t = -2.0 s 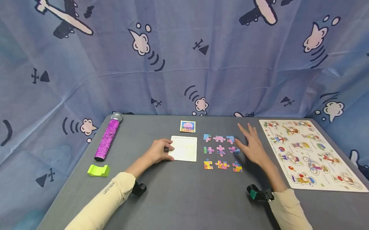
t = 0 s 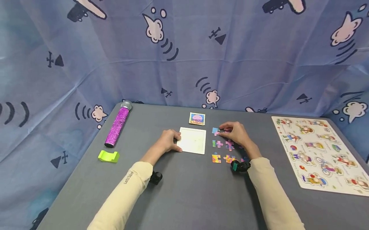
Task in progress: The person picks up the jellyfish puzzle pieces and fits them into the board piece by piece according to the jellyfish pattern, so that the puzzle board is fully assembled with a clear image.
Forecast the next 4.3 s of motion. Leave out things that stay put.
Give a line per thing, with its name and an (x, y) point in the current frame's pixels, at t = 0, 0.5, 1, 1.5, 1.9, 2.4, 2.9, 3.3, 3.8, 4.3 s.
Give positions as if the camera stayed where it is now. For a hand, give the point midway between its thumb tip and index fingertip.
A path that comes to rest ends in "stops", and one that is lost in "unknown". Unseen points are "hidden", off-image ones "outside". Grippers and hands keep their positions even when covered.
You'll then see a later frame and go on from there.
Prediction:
blue corner puzzle piece with pink tab: (216, 131) (214, 130) (210, 130) (198, 131) (189, 133) (186, 133) stops
right hand: (225, 131) (225, 130) (220, 130) (208, 132) (199, 133) (196, 133) stops

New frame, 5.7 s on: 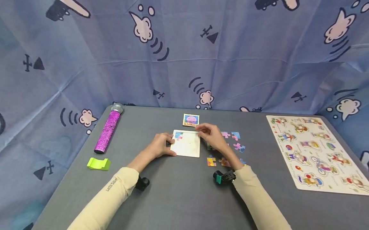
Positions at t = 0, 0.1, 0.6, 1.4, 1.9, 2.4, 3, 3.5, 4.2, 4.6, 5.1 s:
pink edge puzzle piece: (225, 135) (225, 135) (225, 135) (225, 135) (224, 133) (220, 133) (208, 134) (199, 135) (190, 136) (187, 136) (185, 136)
right hand: (203, 131) (208, 130) (224, 129) (233, 134) (232, 132) (231, 132) (219, 134) (209, 135) (200, 136) (197, 136) (196, 136)

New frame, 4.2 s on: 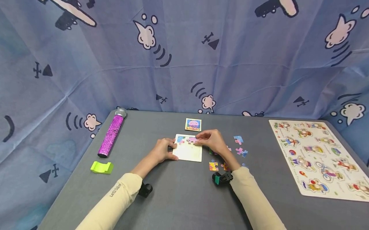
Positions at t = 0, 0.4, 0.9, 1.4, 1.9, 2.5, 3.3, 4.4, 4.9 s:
right hand: (202, 140) (199, 140) (198, 140) (197, 139) (197, 139) (197, 139) (197, 139) (226, 132) (243, 134)

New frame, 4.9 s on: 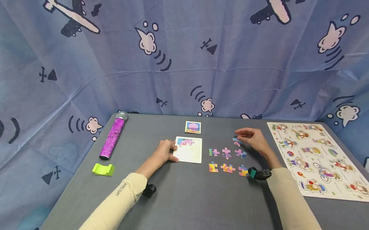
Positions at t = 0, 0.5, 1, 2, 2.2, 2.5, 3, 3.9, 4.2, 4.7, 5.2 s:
blue and pink corner puzzle piece: (237, 141) (237, 141) (239, 141) (235, 143) (233, 144) (229, 145) (224, 144) (212, 145) (208, 145) (203, 143) (201, 142)
right hand: (242, 135) (246, 139) (248, 139) (245, 142) (242, 143) (239, 144) (234, 143) (222, 143) (218, 144) (213, 142) (210, 141)

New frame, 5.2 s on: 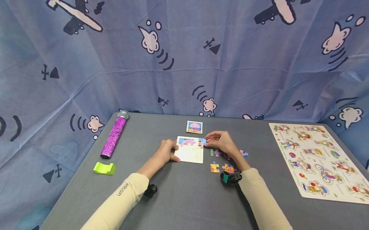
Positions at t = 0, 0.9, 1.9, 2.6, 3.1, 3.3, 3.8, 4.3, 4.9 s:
green and pink edge puzzle piece: (215, 153) (215, 153) (215, 153) (215, 153) (215, 153) (215, 152) (213, 147) (203, 145) (193, 147)
right hand: (211, 141) (206, 142) (204, 142) (221, 143) (223, 152) (222, 152) (220, 146) (211, 144) (202, 146)

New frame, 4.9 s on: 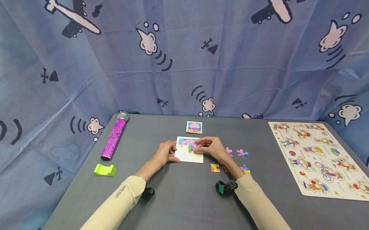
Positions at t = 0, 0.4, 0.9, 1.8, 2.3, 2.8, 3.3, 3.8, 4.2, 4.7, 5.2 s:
green and pink edge puzzle piece: (193, 147) (189, 147) (184, 147) stops
right hand: (201, 146) (198, 146) (193, 146) (189, 147) (189, 145) (189, 145) (202, 142) (219, 141) (232, 145) (236, 152) (236, 150)

